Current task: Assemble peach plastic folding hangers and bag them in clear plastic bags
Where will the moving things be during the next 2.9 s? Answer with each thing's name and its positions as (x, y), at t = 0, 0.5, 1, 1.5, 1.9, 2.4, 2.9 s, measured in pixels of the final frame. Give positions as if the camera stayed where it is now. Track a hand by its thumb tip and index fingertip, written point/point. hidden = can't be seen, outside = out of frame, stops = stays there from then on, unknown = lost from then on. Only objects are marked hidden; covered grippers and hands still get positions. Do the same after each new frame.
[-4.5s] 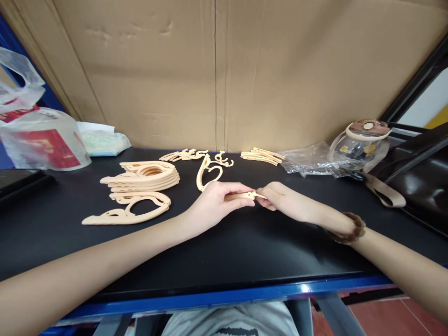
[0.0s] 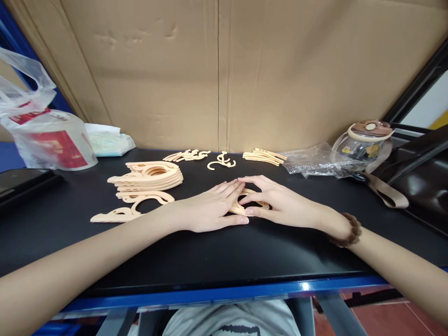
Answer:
left hand: (249, 221)/(247, 187) (249, 214)/(249, 196) (249, 214)/(248, 184) (246, 216)/(245, 171) (244, 214)/(245, 167) stops
right hand: (248, 213)/(236, 209) (251, 207)/(238, 203) (252, 204)/(241, 200) (256, 190)/(247, 187) (247, 216)/(232, 204) stops

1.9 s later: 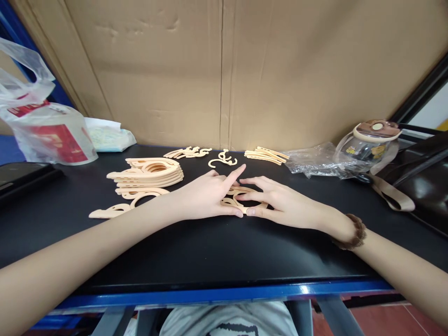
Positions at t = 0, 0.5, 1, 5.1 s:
peach folding hanger: (234, 201) (235, 201) (235, 201) (135, 203)
left hand: (245, 213)/(247, 166) (245, 212)/(245, 166) (245, 212)/(246, 168) (184, 151)/(187, 148)
right hand: (248, 215)/(233, 204) (250, 216)/(234, 204) (248, 217)/(232, 203) (249, 210)/(243, 204)

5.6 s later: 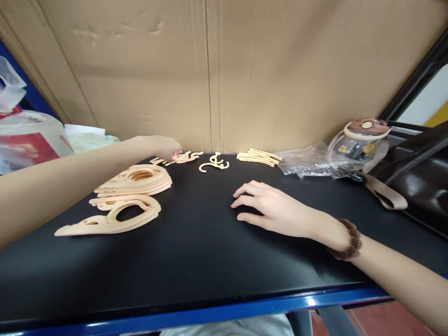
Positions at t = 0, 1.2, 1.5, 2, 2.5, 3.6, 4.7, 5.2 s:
peach notched hanger end piece: hidden (184, 156) (223, 202) (224, 202) (224, 202) (233, 218) (217, 215) (217, 215)
peach notched hanger end piece: hidden (191, 156) (232, 203) (233, 204) (233, 204) (247, 221) (241, 217) (241, 217)
peach hanger hook: (212, 165) (212, 165) (212, 165) (208, 168) (205, 170) (233, 195) (228, 203) (228, 203)
curved peach hanger arm: hidden hidden hidden hidden hidden (256, 159) (243, 188) (240, 186)
curved peach hanger arm: hidden hidden hidden hidden hidden (256, 161) (243, 192) (239, 191)
left hand: (171, 160)/(173, 159) (185, 158)/(186, 159) (217, 200)/(221, 204) (217, 180)/(217, 182) (204, 194)/(202, 196) (245, 240)/(235, 202) (224, 189)/(230, 192) (213, 192)/(218, 194)
right hand: (239, 219)/(234, 211) (244, 205)/(241, 199) (254, 189)/(255, 184) (258, 186)/(259, 182) (270, 162)/(273, 155) (269, 154)/(267, 155) (250, 187)/(251, 190) (252, 183)/(248, 187)

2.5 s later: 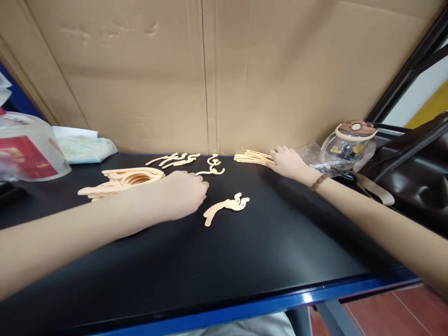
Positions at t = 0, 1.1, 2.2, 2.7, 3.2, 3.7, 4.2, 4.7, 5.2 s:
peach notched hanger end piece: (223, 203) (233, 219) (217, 219) stops
peach notched hanger end piece: (232, 205) (246, 222) (239, 222) stops
peach hanger hook: (204, 173) (233, 197) (228, 206) stops
curved peach hanger arm: hidden (253, 160) (242, 189) (239, 188) (259, 184) (245, 184) (244, 182) (238, 192) (237, 194)
curved peach hanger arm: hidden (253, 163) (242, 193) (238, 193) (237, 195) (237, 198) (238, 198) (239, 197) (236, 199)
left hand: (203, 196)/(201, 198) (246, 241)/(234, 204) (224, 191)/(229, 193) (212, 194)/(217, 196) (212, 195)/(213, 200) (211, 195)/(212, 200) (211, 196)/(212, 201) (217, 198)/(216, 193) (219, 194)/(226, 193)
right hand: (267, 163)/(269, 156) (266, 155)/(263, 156) (249, 189)/(250, 191) (250, 185)/(247, 188) (267, 176)/(259, 180) (254, 190)/(254, 192) (257, 180)/(246, 182) (246, 191)/(238, 193) (258, 210)/(254, 200)

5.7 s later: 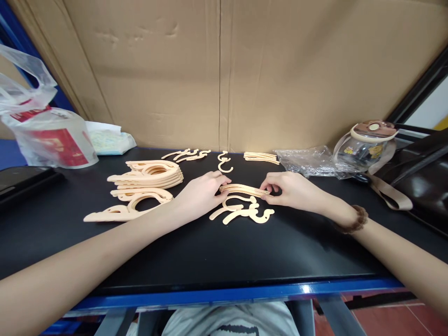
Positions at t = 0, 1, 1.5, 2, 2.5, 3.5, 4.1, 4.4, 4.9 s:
curved peach hanger arm: (244, 187) (244, 177) (244, 177) (243, 176) (243, 178) (243, 178) (244, 175) stops
curved peach hanger arm: (244, 191) (244, 183) stops
left hand: (227, 190)/(231, 184) (224, 185)/(225, 181) (228, 185)/(223, 182) (229, 183)/(222, 181) (227, 183)/(221, 181) (226, 185)/(222, 182) (223, 181)/(227, 177) (222, 182)/(230, 174) (222, 182)/(229, 174)
right hand: (263, 196)/(264, 195) (259, 187)/(262, 182) (259, 185)/(259, 181) (259, 184)/(259, 180) (257, 188)/(260, 185) (257, 186)/(260, 183) (256, 188)/(266, 183) (256, 186)/(269, 183) (256, 183)/(268, 181)

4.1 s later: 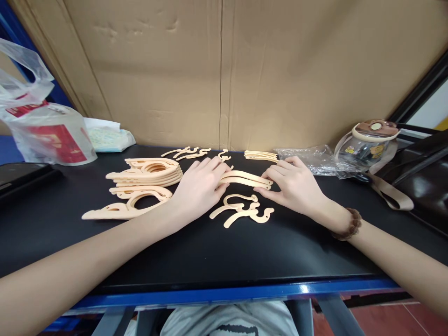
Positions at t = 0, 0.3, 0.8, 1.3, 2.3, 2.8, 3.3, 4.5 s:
left hand: (223, 180)/(227, 176) (222, 181)/(231, 172) (223, 180)/(230, 173) (227, 180)/(221, 177) (227, 184)/(227, 175) (227, 180)/(222, 182) stops
right hand: (257, 186)/(267, 182) (257, 185)/(269, 182) (257, 182)/(269, 180) (258, 181)/(260, 175) (255, 187)/(266, 182) (257, 184)/(263, 186) (256, 186)/(266, 187) (261, 184)/(260, 187)

